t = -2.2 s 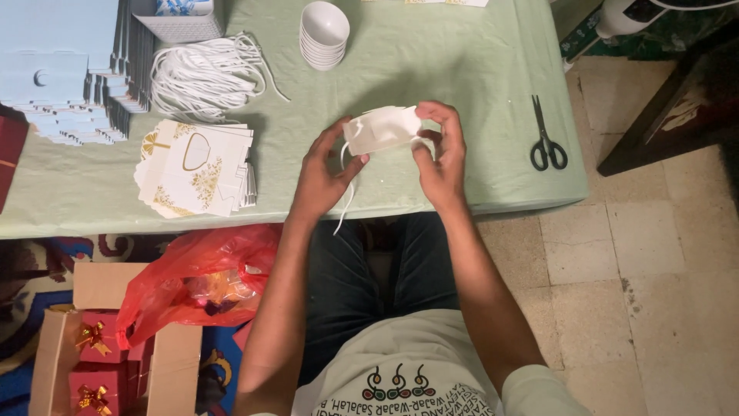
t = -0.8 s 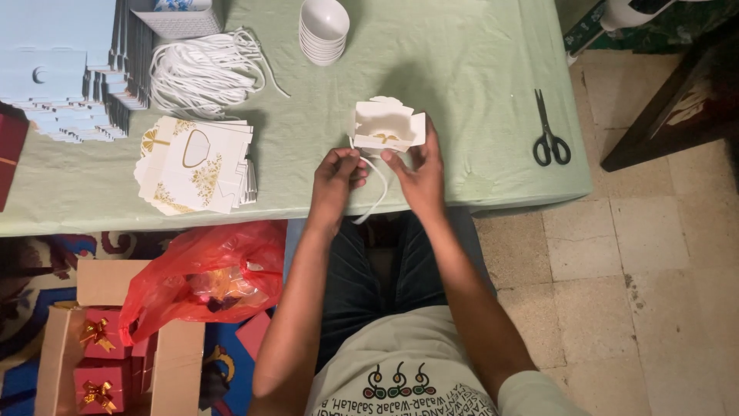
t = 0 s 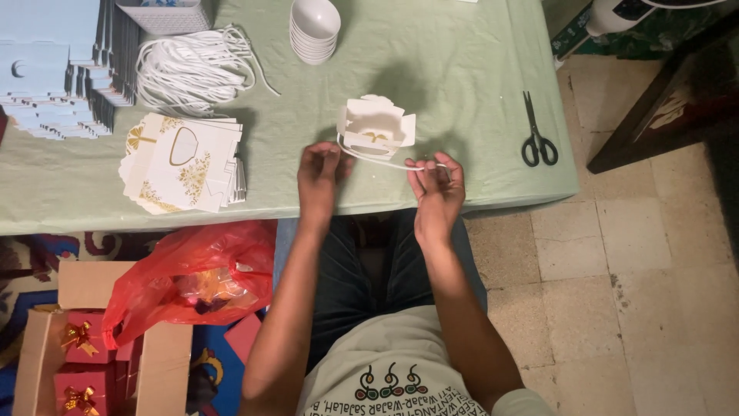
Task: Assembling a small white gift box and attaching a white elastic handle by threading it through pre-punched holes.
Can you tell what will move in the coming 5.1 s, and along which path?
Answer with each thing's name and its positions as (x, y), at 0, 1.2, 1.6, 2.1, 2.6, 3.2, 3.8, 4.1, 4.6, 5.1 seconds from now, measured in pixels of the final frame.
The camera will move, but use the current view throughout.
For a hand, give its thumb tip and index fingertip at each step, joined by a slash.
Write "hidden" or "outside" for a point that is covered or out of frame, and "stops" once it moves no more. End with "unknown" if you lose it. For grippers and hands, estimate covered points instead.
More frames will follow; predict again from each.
small white gift box with gold pattern: (376, 127) (376, 153) (363, 162) (358, 161) (356, 162) (356, 164) stops
white elastic cord: (387, 163) (401, 162) (397, 181) (372, 176) (370, 176) (368, 176) (362, 182) (362, 179) (359, 179) (357, 183)
left hand: (335, 149)/(334, 147) (373, 150)/(372, 147) (359, 162)/(360, 165) (348, 167)/(351, 164) (347, 166)/(352, 159) (358, 173)/(356, 169) (342, 159)/(353, 163) (324, 144)/(342, 156) (341, 173)/(350, 162) (346, 166)/(351, 157)
right hand: (430, 164)/(435, 155) (403, 166)/(403, 154) (383, 172)/(381, 162) (370, 181)/(358, 166) (369, 181)/(357, 164) (364, 180)/(360, 167) (352, 187)/(354, 165) (348, 187)/(354, 168) (354, 183)/(352, 174) (347, 188)/(346, 167)

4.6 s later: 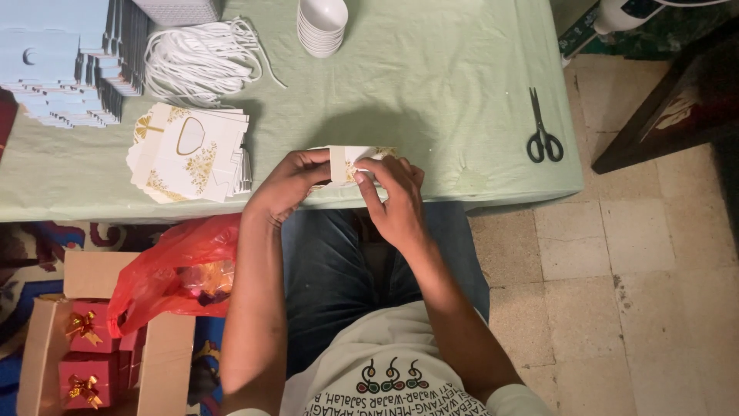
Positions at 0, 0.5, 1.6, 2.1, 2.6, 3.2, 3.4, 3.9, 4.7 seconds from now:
left hand: (346, 167)/(354, 156) (350, 160)/(356, 150) (356, 160)/(363, 152) (349, 161)/(355, 147) (342, 165)/(344, 149) (346, 164)/(355, 154) (347, 164)/(357, 152) (350, 159)/(355, 146) (343, 140)/(341, 140)

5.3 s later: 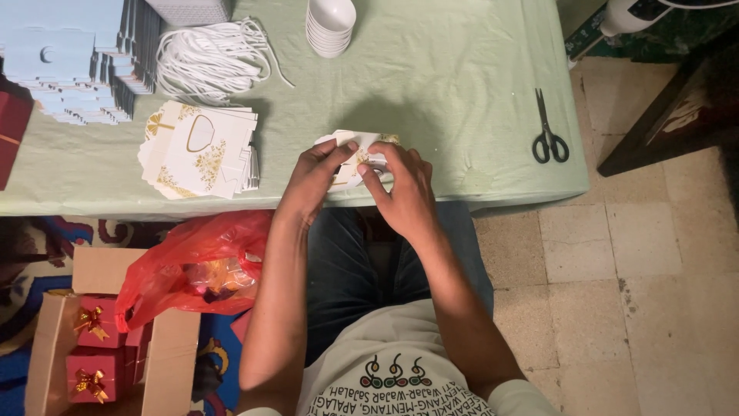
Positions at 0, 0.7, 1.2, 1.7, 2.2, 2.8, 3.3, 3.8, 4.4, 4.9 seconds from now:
small white gift box with gold pattern: (360, 157) (364, 152) (371, 136) (369, 134) (376, 142) (375, 143) (376, 144) (380, 144) stops
white elastic cord: (378, 168) (381, 158) (379, 169) (391, 166) (390, 168) (400, 154) (393, 151) (393, 152) (394, 163) (394, 164)
left hand: (359, 140)/(358, 137) (365, 147)/(368, 141) (367, 146)/(364, 161) (374, 139)/(366, 163) (365, 142)/(367, 156) (371, 142)/(374, 149) (369, 145)/(373, 150) (373, 145)/(377, 148) (369, 152)/(374, 154) (371, 153)/(375, 153)
right hand: (359, 169)/(367, 153) (363, 160)/(368, 151) (374, 162)/(371, 148) (372, 155)/(372, 144) (369, 161)/(367, 148) (395, 149)/(393, 143) (384, 148)/(385, 142) (382, 152)/(384, 147) (389, 154)/(381, 149) (387, 158)/(383, 154)

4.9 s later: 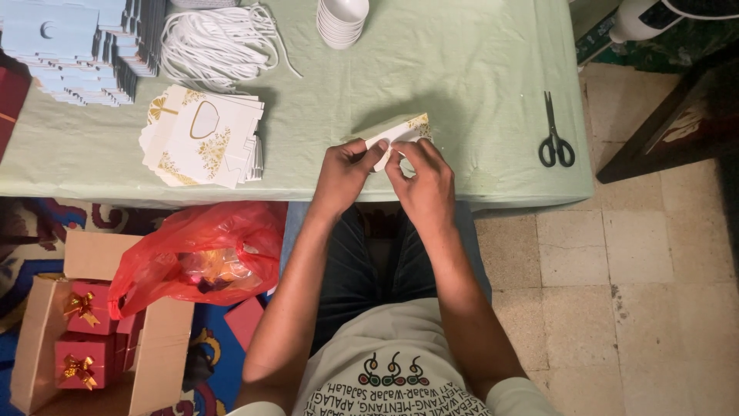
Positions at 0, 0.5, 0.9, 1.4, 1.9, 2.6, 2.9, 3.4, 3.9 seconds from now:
white elastic cord: (403, 158) (404, 163) (405, 160) (414, 163) (414, 166) (415, 168) stops
left hand: (379, 147)/(382, 147) (365, 147)/(374, 155) (379, 157)/(394, 150) (389, 150)/(396, 145) (392, 152)/(402, 150) (389, 162)/(399, 161) (385, 169)/(396, 168) (393, 162)/(392, 179) (400, 155)/(396, 181)
right hand: (396, 152)/(392, 148) (398, 150)/(392, 146) (395, 149)/(391, 142) (404, 148)/(395, 139) (398, 153)/(394, 149) (403, 160)/(402, 159) (399, 164)/(399, 161) (399, 163)/(403, 156) (400, 166)/(412, 149)

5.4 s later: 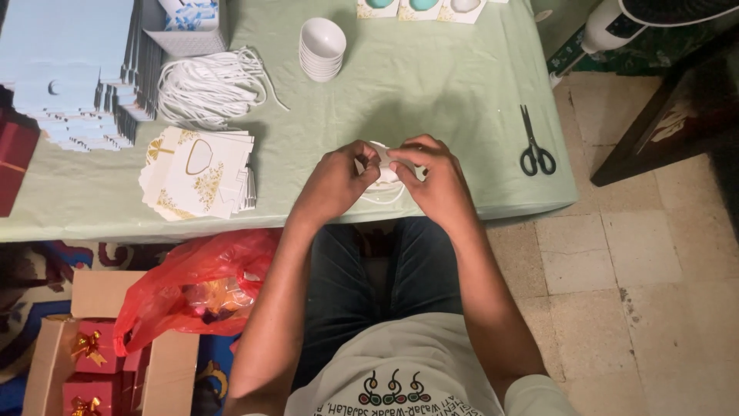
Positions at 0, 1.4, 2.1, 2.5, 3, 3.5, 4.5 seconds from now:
white elastic cord: (385, 196) (388, 176) (385, 173) (381, 167) (383, 168) stops
right hand: (396, 165)/(385, 157) (395, 181)/(395, 168) (390, 177)/(386, 170) (396, 179)/(392, 166) (396, 180)/(389, 174) (395, 177)/(388, 164) (386, 181)/(385, 162)

